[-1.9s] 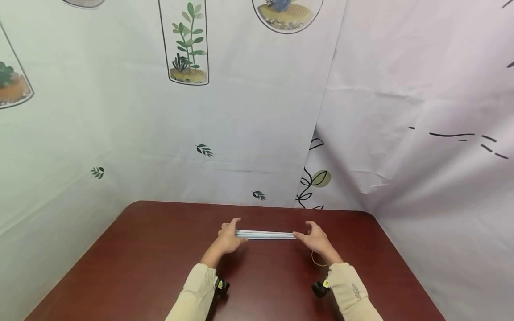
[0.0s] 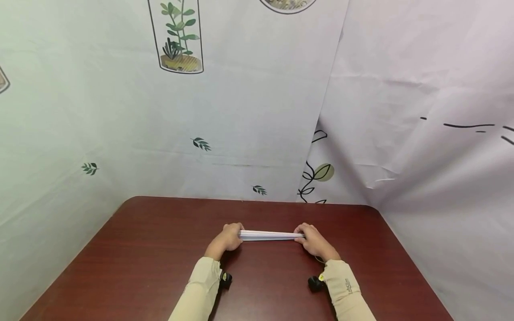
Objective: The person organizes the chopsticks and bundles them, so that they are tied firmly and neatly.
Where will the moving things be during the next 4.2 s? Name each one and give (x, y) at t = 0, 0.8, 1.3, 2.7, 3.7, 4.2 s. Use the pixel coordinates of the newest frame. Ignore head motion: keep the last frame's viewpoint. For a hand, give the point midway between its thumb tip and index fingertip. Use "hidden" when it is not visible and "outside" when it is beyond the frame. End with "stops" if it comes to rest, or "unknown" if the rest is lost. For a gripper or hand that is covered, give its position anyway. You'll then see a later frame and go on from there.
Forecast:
bundle of pastel chopsticks: (271, 235) (271, 231) (278, 219) (277, 218) stops
left hand: (238, 240) (240, 234) (247, 221) (248, 221) (254, 216) (267, 219)
right hand: (293, 241) (295, 238) (302, 225) (305, 221) (291, 223) (295, 221)

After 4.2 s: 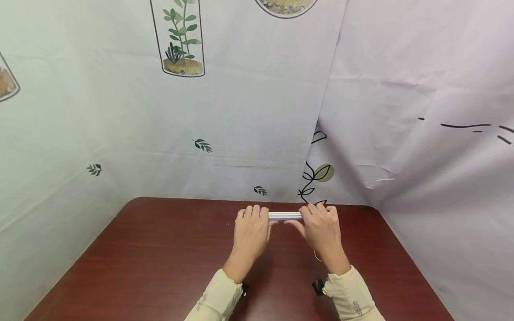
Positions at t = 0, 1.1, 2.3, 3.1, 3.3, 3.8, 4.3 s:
bundle of pastel chopsticks: (280, 216) (276, 213) (272, 209) stops
yellow rubber band: (321, 254) (321, 254) (321, 254) (315, 252) (325, 240) (334, 215) (297, 209)
left hand: (267, 219) (254, 215) (255, 212) (254, 209) (253, 209) (253, 210) (256, 212)

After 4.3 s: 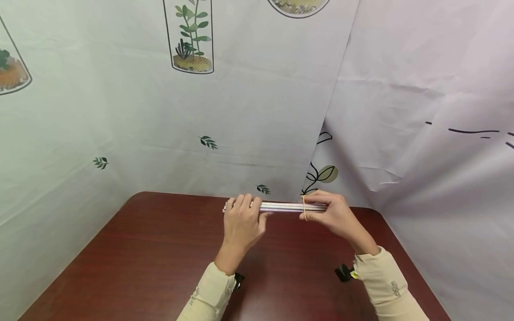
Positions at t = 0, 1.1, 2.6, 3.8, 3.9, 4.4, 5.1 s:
yellow rubber band: (304, 209) (299, 219) (317, 205) (290, 212) (288, 215) (298, 217) (310, 203)
right hand: (299, 211) (292, 224) (316, 196) (285, 217) (284, 220) (293, 219) (314, 196)

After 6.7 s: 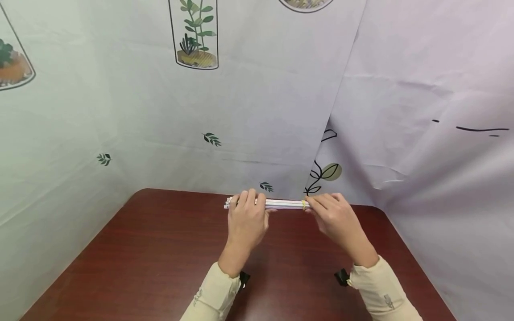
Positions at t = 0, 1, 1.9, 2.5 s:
bundle of pastel chopsticks: (281, 204) (288, 210) (289, 209) (293, 212)
left hand: (261, 207) (268, 211) (271, 210) (268, 214)
right hand: (302, 205) (286, 208) (311, 216) (315, 217)

